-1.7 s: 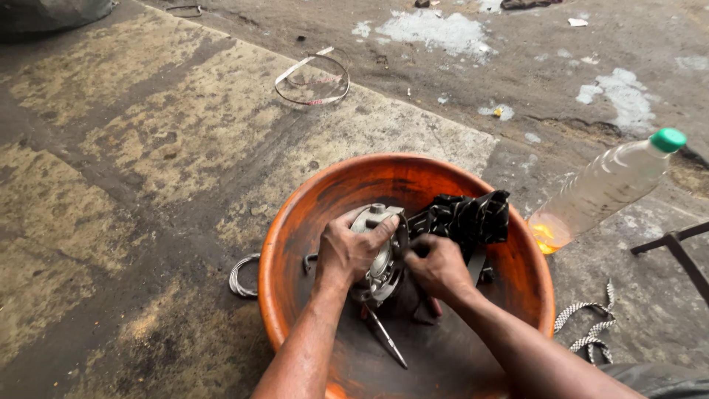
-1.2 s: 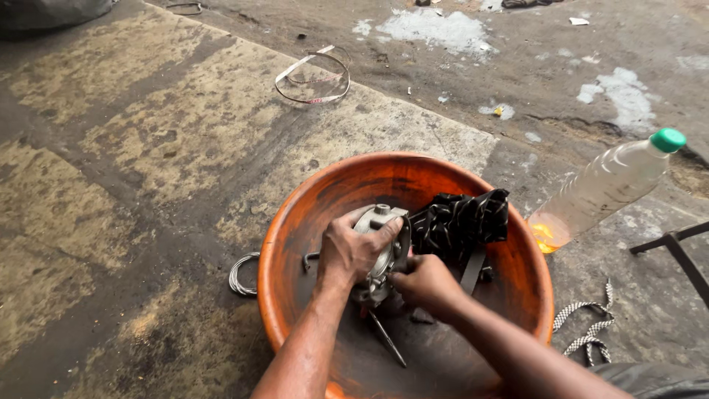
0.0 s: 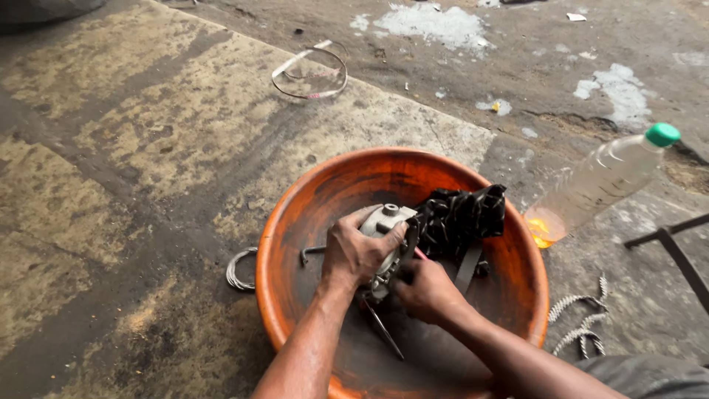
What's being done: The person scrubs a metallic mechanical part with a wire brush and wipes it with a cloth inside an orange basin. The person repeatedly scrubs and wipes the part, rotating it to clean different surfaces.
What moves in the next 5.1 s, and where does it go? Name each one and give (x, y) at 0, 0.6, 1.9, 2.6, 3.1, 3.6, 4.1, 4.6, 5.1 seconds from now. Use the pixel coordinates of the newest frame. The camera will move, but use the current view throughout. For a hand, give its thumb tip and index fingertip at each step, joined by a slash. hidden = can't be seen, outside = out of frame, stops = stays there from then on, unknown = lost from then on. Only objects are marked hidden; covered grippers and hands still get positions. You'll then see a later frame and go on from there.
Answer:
right hand: (392, 287)/(391, 281) (393, 281)/(396, 281) (391, 285)/(396, 282) (392, 282)/(390, 278) (395, 276)/(401, 271) (391, 280)/(398, 281) (392, 273)/(391, 268) (391, 271)/(395, 263) (396, 277)/(395, 275)

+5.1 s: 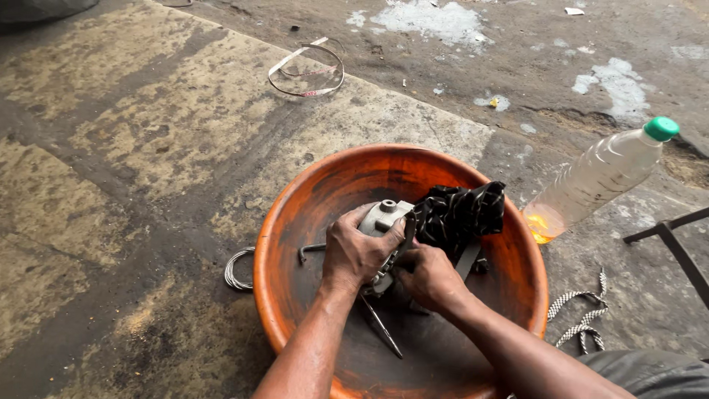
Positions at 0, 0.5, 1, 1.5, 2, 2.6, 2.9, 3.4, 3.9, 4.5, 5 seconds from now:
silver metal engine casing: (382, 246) (382, 246) (383, 245) (373, 263) (375, 255) (379, 255) (382, 253) (378, 255) (377, 253) (372, 269) (373, 273)
black patterned cloth: (459, 214) (459, 214) (459, 214) (452, 214) (453, 216) (421, 250) (421, 265) (427, 257) (438, 269) (442, 296) (442, 296)
flat metal scraper blade: (466, 262) (466, 262) (466, 262) (466, 262) (466, 262) (466, 262) (466, 262) (466, 262) (466, 262) (466, 262) (438, 185)
small dark scouring pad: (404, 266) (405, 264) (408, 260) (422, 306) (422, 306) hidden hidden hidden hidden hidden hidden
left hand: (403, 220)/(391, 210) (403, 220)/(391, 208) (404, 221)/(392, 208) (375, 219)/(358, 234) (382, 220)/(369, 202) (383, 223)/(374, 204) (383, 218)/(375, 203) (376, 216)/(367, 204) (368, 216)/(361, 212) (360, 232)/(354, 227) (362, 228)/(355, 231)
right hand: (394, 273)/(393, 271) (394, 277)/(394, 273) (392, 282)/(396, 279) (459, 234)/(455, 215) (434, 228)/(433, 213) (391, 298)/(384, 275) (427, 258)/(418, 242) (420, 276)/(404, 250) (421, 301)/(429, 291) (437, 243)/(436, 215) (430, 213)/(434, 205)

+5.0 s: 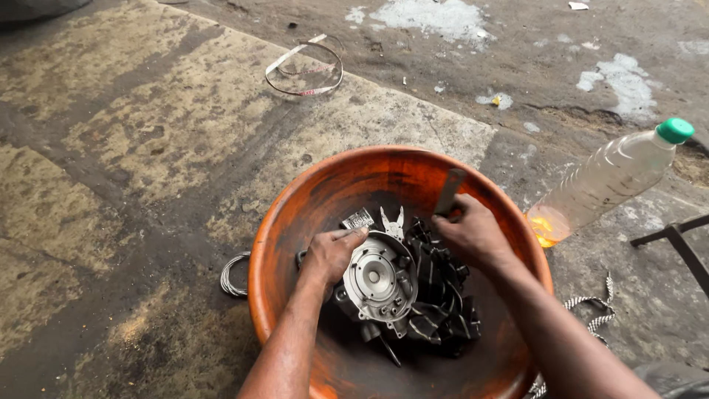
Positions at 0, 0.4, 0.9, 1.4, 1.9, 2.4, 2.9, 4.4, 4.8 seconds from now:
flat metal scraper blade: (448, 195) (415, 243) (403, 254) (404, 253) (413, 250) (445, 234) (423, 251) (407, 259) (413, 250)
left hand: (364, 233)/(357, 235) (364, 231)/(356, 237) (368, 237)/(358, 244) (367, 236)/(360, 249) (365, 235)/(355, 243) (365, 239)/(359, 251) stops
right hand: (434, 217)/(437, 208) (411, 262)/(405, 254) (405, 277)/(395, 266) (407, 273)/(392, 257) (403, 272)/(394, 257) (413, 251)/(412, 252) (405, 269)/(408, 260) (401, 275)/(394, 263) (401, 264)/(399, 253)

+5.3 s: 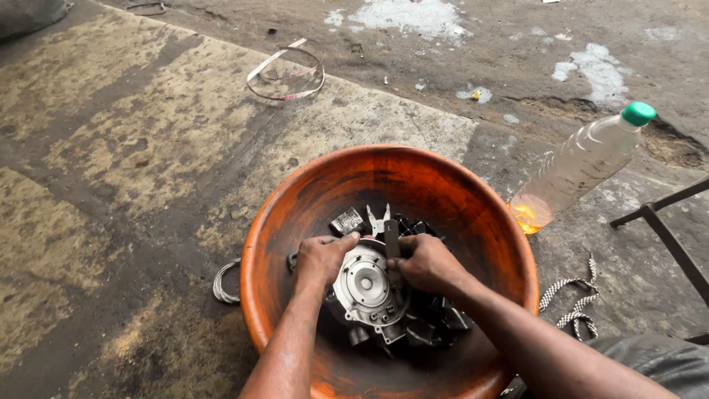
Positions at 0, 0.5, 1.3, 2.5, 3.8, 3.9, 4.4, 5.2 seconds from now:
flat metal scraper blade: (392, 248) (390, 251) (411, 221) (416, 275) (420, 271) stops
left hand: (356, 236)/(348, 253) (357, 240)/(349, 254) (355, 235)/(348, 251) (362, 230)/(356, 245) (367, 229)/(359, 243) (368, 230)/(359, 241) (369, 227)/(348, 229) (366, 230)/(359, 246)
right hand: (387, 263)/(386, 256) (386, 266)/(384, 255) (403, 244)/(405, 231) (405, 285)/(403, 275) (415, 280)/(408, 267) (412, 281)/(412, 272) (412, 282)/(411, 271) (409, 280)/(406, 269)

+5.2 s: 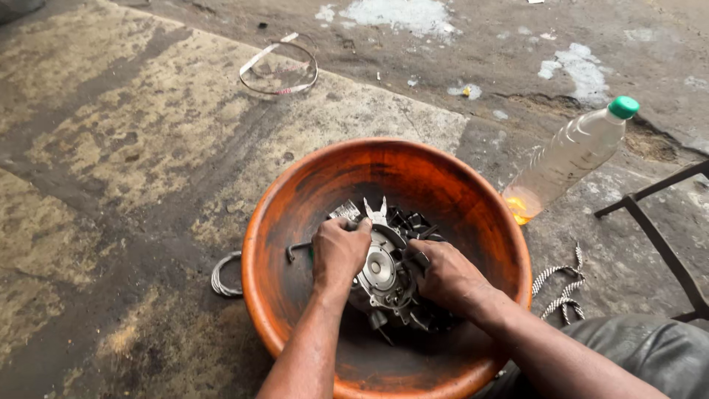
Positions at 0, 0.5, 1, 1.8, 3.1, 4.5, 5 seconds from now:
black patterned cloth: (425, 300) (425, 300) (425, 300) (425, 300) (425, 300) (426, 267) (400, 271)
flat metal scraper blade: (419, 258) (434, 254) (426, 245) (420, 248) (426, 251) hidden (434, 259)
left hand: (367, 220)/(359, 236) (367, 219)/(358, 234) (367, 219)/(356, 233) (368, 217)/(358, 231) (367, 222)/(362, 237) (363, 209)/(349, 215) (360, 212)/(354, 219)
right hand: (409, 268)/(406, 258) (421, 259)/(419, 263) (420, 263)/(428, 263) (407, 259)/(407, 249) (416, 266)/(416, 261) (442, 237)/(430, 232) (409, 300)/(391, 285)

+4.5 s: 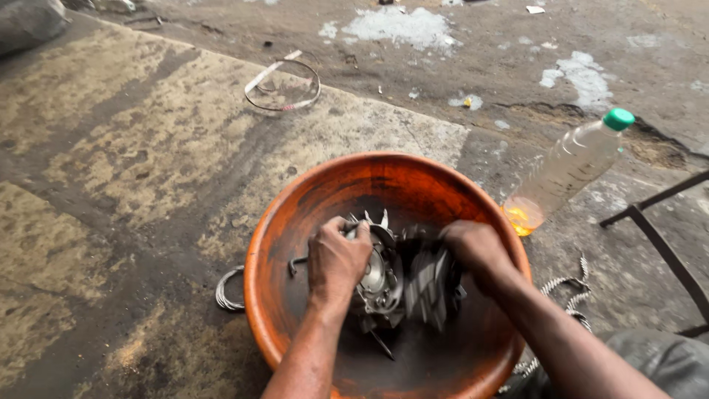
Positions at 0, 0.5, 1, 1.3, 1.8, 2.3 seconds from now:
black patterned cloth: (430, 277) (404, 282) (406, 330) (400, 322) (412, 294) (398, 303)
right hand: (445, 246)/(434, 242) (413, 311)/(396, 296) (417, 319)/(400, 309) (409, 310)/(392, 283) (430, 268)/(408, 237) (405, 289)/(398, 263)

